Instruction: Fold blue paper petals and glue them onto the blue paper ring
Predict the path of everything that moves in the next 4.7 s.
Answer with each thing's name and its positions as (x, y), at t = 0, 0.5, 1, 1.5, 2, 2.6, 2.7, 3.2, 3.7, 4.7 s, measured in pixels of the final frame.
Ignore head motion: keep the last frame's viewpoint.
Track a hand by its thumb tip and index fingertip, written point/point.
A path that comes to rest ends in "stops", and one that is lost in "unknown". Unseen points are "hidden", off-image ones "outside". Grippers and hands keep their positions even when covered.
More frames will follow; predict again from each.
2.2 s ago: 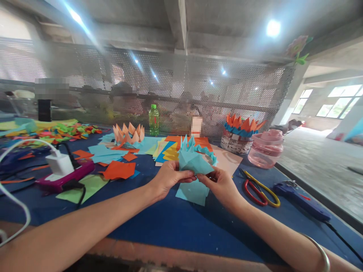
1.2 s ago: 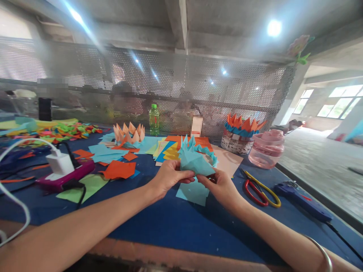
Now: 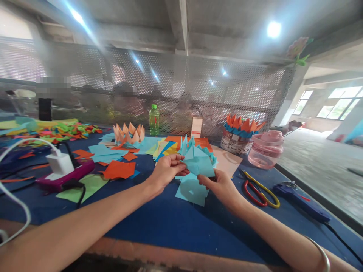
left hand: (191, 165)/(186, 160) (195, 167)/(195, 168) (195, 168)/(193, 168) (199, 174)/(195, 171) (201, 177)/(200, 173) (202, 179)/(200, 185) (201, 179)/(200, 186) (202, 179)/(199, 185) stops
right hand: (198, 175)/(200, 181) (195, 181)/(195, 177) (200, 178)/(193, 176) (201, 172)/(203, 176) (201, 172)/(205, 177) (203, 173)/(207, 177) (202, 173)/(206, 178) (201, 173)/(211, 159) (196, 176)/(199, 181) (196, 176)/(199, 181)

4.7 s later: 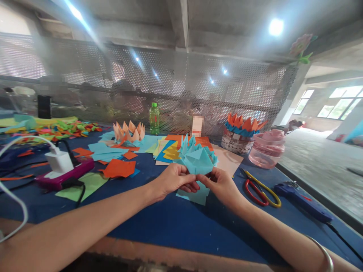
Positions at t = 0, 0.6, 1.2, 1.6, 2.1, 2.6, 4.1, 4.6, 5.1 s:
light blue folded paper petal: (198, 162) (197, 162) (197, 163) (192, 171) (198, 172) (196, 174) (193, 186) stops
left hand: (203, 177)/(198, 183) (202, 176)/(193, 182) (203, 179)/(200, 179) (194, 165)/(192, 165) (199, 172)/(197, 170) (196, 174)/(191, 169) (187, 199)/(193, 203) unknown
right hand: (197, 175)/(199, 180) (202, 169)/(204, 180) (207, 166)/(207, 172) (201, 171)/(202, 175) (206, 165)/(207, 170) (204, 169)/(205, 163) (201, 192)/(202, 196) (198, 189)/(202, 194) (198, 189)/(201, 192)

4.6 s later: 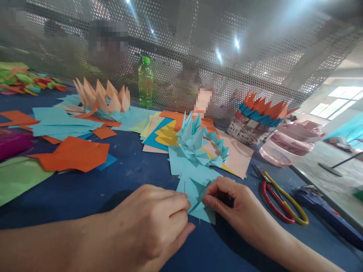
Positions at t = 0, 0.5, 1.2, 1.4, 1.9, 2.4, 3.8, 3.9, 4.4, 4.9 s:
right hand: (205, 197)/(209, 204) (203, 195)/(207, 200) (203, 196)/(207, 199) (203, 195)/(207, 199) (207, 193)/(208, 189) (218, 193)/(213, 186) (218, 194)/(212, 195) (218, 195)/(212, 197) (199, 220)/(201, 208) (201, 228)/(203, 206)

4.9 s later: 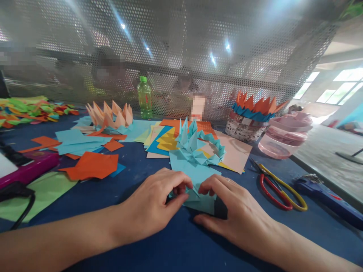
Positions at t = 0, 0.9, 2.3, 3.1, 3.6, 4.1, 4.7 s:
left hand: (186, 194)/(192, 190) (191, 210)/(194, 197) (184, 190)/(179, 199) (184, 191)/(180, 197) (178, 190)/(183, 190) (182, 214)/(197, 204) (190, 211)/(185, 218)
right hand: (201, 217)/(201, 198) (207, 203)/(201, 207) (201, 195)/(205, 204) (202, 196)/(205, 196) (209, 197)/(189, 202) stops

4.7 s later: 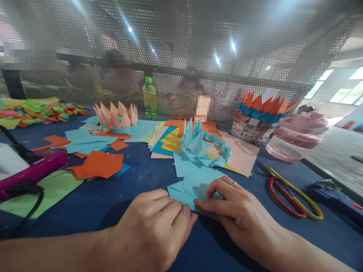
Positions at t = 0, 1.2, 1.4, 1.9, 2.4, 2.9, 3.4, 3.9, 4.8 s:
light blue folded paper petal: (195, 196) (198, 195) (198, 194) (198, 194) (193, 188) (205, 194) (206, 196) (207, 196) (201, 195)
left hand: (195, 215)/(190, 222) (193, 210)/(180, 221) (190, 200)/(177, 213) (191, 196)/(201, 188) (187, 181)/(190, 179) (195, 197)/(205, 195) (195, 206)/(208, 207) (192, 207)/(212, 205) (192, 203)/(206, 191)
right hand: (214, 203)/(192, 205) (225, 207)/(212, 218) (226, 207)/(212, 218) (223, 205)/(208, 213) (215, 195)/(214, 194) (212, 193)/(216, 191) (212, 193)/(207, 193) (211, 188)/(208, 187) (207, 208)/(209, 212)

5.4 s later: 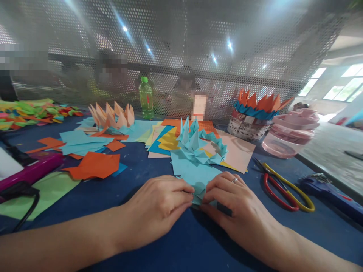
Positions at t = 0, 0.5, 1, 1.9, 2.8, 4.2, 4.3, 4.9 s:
left hand: (190, 201)/(197, 204) (194, 195)/(193, 202) (195, 191)/(191, 198) (190, 189)/(194, 189) (186, 199)/(191, 206) (182, 203)/(188, 207) stops
right hand: (203, 202)/(204, 207) (205, 200)/(210, 208) (208, 200)/(211, 207) (211, 199)/(198, 188) (209, 199)/(196, 195) (208, 185)/(198, 178) (208, 184)/(198, 178) (212, 192)/(198, 185)

